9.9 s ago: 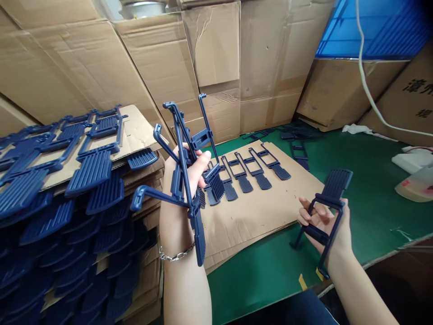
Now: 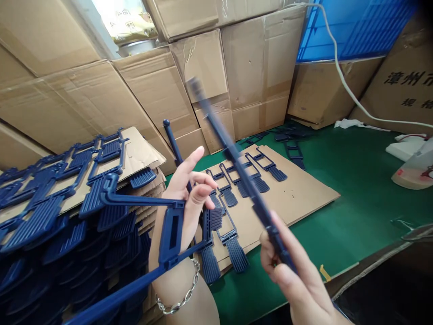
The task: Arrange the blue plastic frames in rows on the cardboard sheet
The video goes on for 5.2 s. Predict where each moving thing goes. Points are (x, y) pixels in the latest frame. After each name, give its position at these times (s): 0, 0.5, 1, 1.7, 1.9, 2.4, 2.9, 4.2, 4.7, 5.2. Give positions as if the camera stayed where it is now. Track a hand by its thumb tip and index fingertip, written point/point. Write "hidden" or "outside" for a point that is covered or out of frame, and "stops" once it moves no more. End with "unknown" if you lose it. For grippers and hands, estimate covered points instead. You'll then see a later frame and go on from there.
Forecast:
blue plastic frame: hidden (260, 217) (255, 222) (244, 222) stops
blue plastic frame: (186, 176) (155, 183) (124, 191) (157, 184) (196, 185) (256, 199) (270, 211) (261, 213) stops
blue plastic frame: (166, 239) (134, 251) (91, 267) (119, 243) (157, 228) (212, 227) (175, 210) (201, 197) (211, 202) (247, 213)

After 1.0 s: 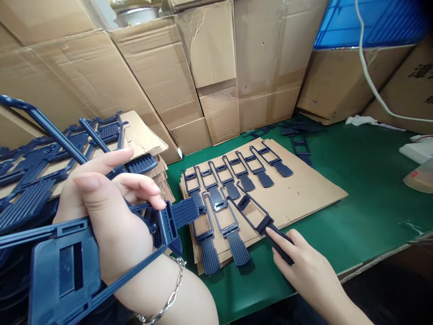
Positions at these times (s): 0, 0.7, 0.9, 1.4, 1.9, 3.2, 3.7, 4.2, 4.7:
blue plastic frame: (258, 217) (246, 215) stops
blue plastic frame: (122, 176) (160, 171) (204, 173) (265, 193) (274, 206) (264, 207) stops
blue plastic frame: (85, 257) (117, 232) (157, 218) (215, 220) (176, 200) (203, 188) (214, 194) (251, 207) (296, 189)
left hand: (76, 168)/(127, 154) (136, 161)/(180, 150) (184, 169)/(233, 160) (266, 183)/(291, 162) (210, 161)/(216, 167) (219, 150)/(227, 160) (241, 152)/(250, 165) (289, 164)/(311, 182) (257, 244)/(252, 219)
right hand: (279, 246)/(270, 228) (255, 246)/(252, 224) (253, 244)/(253, 217) (275, 242)/(264, 208) (289, 231)/(287, 211) (275, 231)/(274, 210) (274, 231)/(269, 213) (282, 248)/(283, 208) (319, 217)/(312, 198)

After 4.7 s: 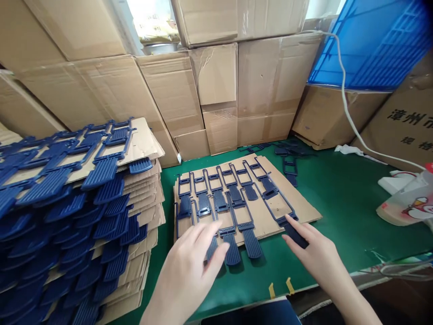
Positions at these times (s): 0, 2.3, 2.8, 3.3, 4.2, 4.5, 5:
blue plastic frame: (277, 206) (264, 215) stops
blue plastic frame: (290, 168) (334, 198) (326, 204) (312, 206) (286, 210) stops
left hand: (221, 246)/(222, 224) (184, 286)/(188, 275) (185, 287)/(189, 275) (184, 287)/(189, 277) (181, 291)/(188, 283) (178, 291)/(184, 282) (169, 290)/(173, 281)
right hand: (288, 233)/(286, 216) (326, 208)/(333, 205) (337, 219)/(339, 217) unknown

